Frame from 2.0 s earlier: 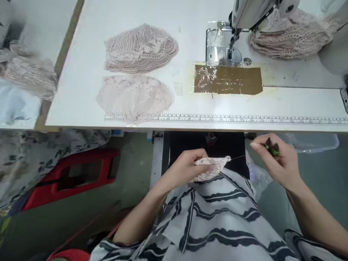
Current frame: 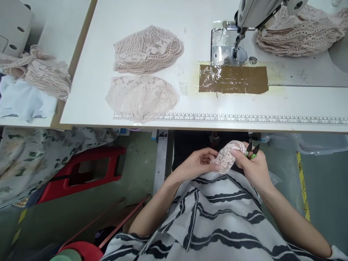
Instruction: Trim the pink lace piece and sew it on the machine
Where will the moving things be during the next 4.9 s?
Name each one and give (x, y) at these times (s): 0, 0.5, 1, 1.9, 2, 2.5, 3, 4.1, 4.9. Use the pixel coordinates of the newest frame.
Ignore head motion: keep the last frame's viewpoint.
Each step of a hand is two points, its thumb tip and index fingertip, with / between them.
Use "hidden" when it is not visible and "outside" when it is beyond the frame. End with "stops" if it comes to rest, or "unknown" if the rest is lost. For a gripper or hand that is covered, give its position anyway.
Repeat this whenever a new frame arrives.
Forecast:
pink lace piece: (229, 154) (234, 151) (235, 147) (235, 148) (225, 153) (231, 166) (223, 158) (219, 161) (221, 162)
green thread snips: (252, 152) (260, 153) (276, 151) (273, 155) (290, 156) (244, 153) (245, 152) (250, 157) (240, 157)
left hand: (222, 165)/(221, 160) (226, 157)/(221, 162) (211, 142)/(210, 148) (220, 151)/(217, 146) (223, 153)/(222, 147) (221, 156)/(223, 153) (224, 153)/(221, 148) (225, 151)/(223, 159) (227, 153)/(225, 162)
right hand: (232, 151)/(236, 156) (238, 147)/(238, 147) (251, 144)/(256, 142) (256, 150)/(261, 144) (265, 147)/(272, 141) (226, 160)/(234, 163) (229, 155)/(231, 159) (231, 156)/(231, 155) (237, 159)/(234, 147)

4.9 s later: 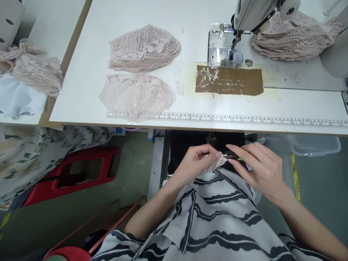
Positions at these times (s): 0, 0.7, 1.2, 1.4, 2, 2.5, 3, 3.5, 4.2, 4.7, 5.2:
pink lace piece: (216, 162) (217, 162) (217, 163) (217, 163) (218, 163) (217, 163) (218, 163) (218, 164) (221, 159) (221, 156) (217, 158)
green thread snips: (235, 157) (236, 157) (235, 158) (235, 158) (235, 159) (235, 158) (235, 158) (234, 158) (237, 160) (239, 155) (239, 151)
left hand: (222, 153)/(220, 162) (224, 155)/(222, 161) (224, 155)/(223, 162) (224, 156)/(222, 162) (224, 156)/(222, 163) (224, 156)/(222, 163) (226, 157)/(223, 164) (226, 155)/(220, 165) (227, 155)/(225, 160) (223, 148)/(219, 155) (220, 144)/(217, 152)
right hand: (232, 160)/(229, 147) (235, 161)/(230, 149) (234, 160)/(231, 149) (233, 161)/(231, 149) (235, 161)/(231, 150) (234, 161)/(231, 151) (234, 161)/(230, 151) (234, 162)/(230, 152) (226, 163)/(221, 152) (225, 162)/(231, 159) (226, 156)/(230, 158)

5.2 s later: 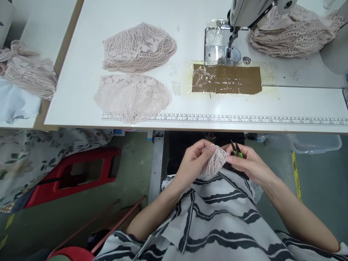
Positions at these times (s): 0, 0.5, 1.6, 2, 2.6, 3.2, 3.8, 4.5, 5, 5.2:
pink lace piece: (215, 159) (215, 155) (215, 174) (216, 166) (221, 169) (235, 167) (226, 178) (218, 161) (224, 161) (227, 164)
green thread snips: (237, 152) (238, 151) (237, 152) (242, 147) (244, 154) (284, 162) (262, 159) (247, 165) (260, 156) (264, 158)
left hand: (217, 145)/(215, 153) (227, 166)/(221, 160) (213, 170)/(214, 173) (214, 167)/(217, 169) (220, 174)/(224, 175) (221, 178)/(227, 180) (231, 180)/(220, 182) (224, 153)/(218, 168) (229, 163)/(222, 173) (231, 164)/(233, 168)
right hand: (225, 157)/(229, 159) (222, 148)/(228, 151) (221, 164)/(218, 166) (224, 153)/(225, 156) (233, 153)/(234, 154) (266, 160)/(265, 156) (235, 155)/(235, 162) (229, 162)/(229, 158) (241, 152)/(240, 157) (245, 152)/(244, 156)

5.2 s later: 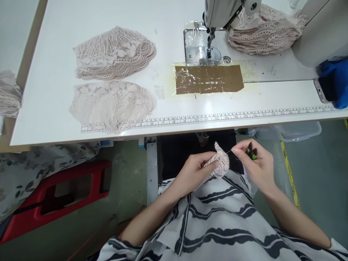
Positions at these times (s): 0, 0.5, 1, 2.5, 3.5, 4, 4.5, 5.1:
pink lace piece: (219, 162) (211, 165) (208, 159) (213, 162) (206, 162) (207, 163) (209, 158) (214, 161)
green thread snips: (252, 152) (249, 151) hidden (248, 159) (242, 154) (232, 149) outside (262, 164)
left hand: (222, 162)/(225, 165) (214, 154)/(213, 163) (215, 155)/(212, 156) (212, 169)/(218, 169) (200, 167)/(204, 173) (201, 171)/(204, 175) (201, 163)/(206, 167) (206, 161)/(211, 168)

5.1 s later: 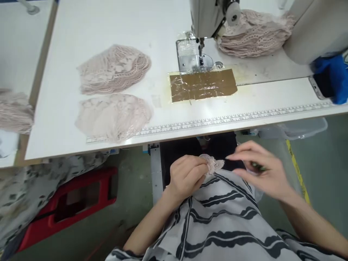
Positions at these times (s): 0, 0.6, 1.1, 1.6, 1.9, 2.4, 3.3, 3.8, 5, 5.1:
pink lace piece: (212, 165) (210, 166) (207, 164) (205, 163) (205, 162) (207, 160) (195, 144) (196, 108) (202, 119) (200, 122)
green thread snips: (258, 167) (234, 166) (236, 169) (229, 182) (240, 174) (269, 141) (317, 88) (291, 81) stops
left hand: (204, 166)/(209, 172) (211, 164)/(205, 170) (210, 165)/(205, 171) (205, 161)/(204, 163) (204, 161)/(211, 156) (204, 161)/(211, 156) (201, 127)/(202, 136) (205, 69)/(208, 77) (206, 98)/(218, 95) (209, 92)/(215, 95)
right hand: (239, 168)/(234, 158) (214, 171)/(208, 165) (214, 172)/(209, 172) (216, 168)/(207, 166) (219, 168)/(214, 170) unknown

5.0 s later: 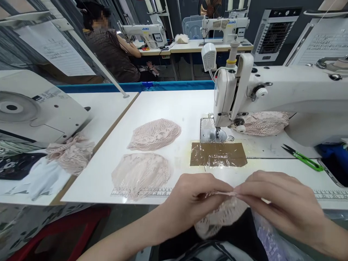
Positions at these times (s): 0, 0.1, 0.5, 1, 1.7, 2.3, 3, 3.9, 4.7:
pink lace piece: (220, 213) (217, 211) (221, 168) (219, 161) (220, 158) (220, 157) (220, 157) (215, 150) (212, 151)
left hand: (224, 189)/(233, 189) (226, 179)/(230, 183) (215, 154)/(218, 144) (220, 155)/(220, 143) (221, 153)/(218, 139) (221, 153)/(219, 139) (222, 153)/(218, 138) (217, 137)/(212, 144) (206, 171)/(205, 166)
right hand: (242, 192)/(234, 193) (235, 177)/(232, 179) (217, 143)/(218, 145) (228, 145)/(220, 140) (229, 142)/(221, 136) (228, 140)/(222, 136) (230, 142)/(223, 136) (233, 159)/(231, 161) (229, 162)/(230, 163)

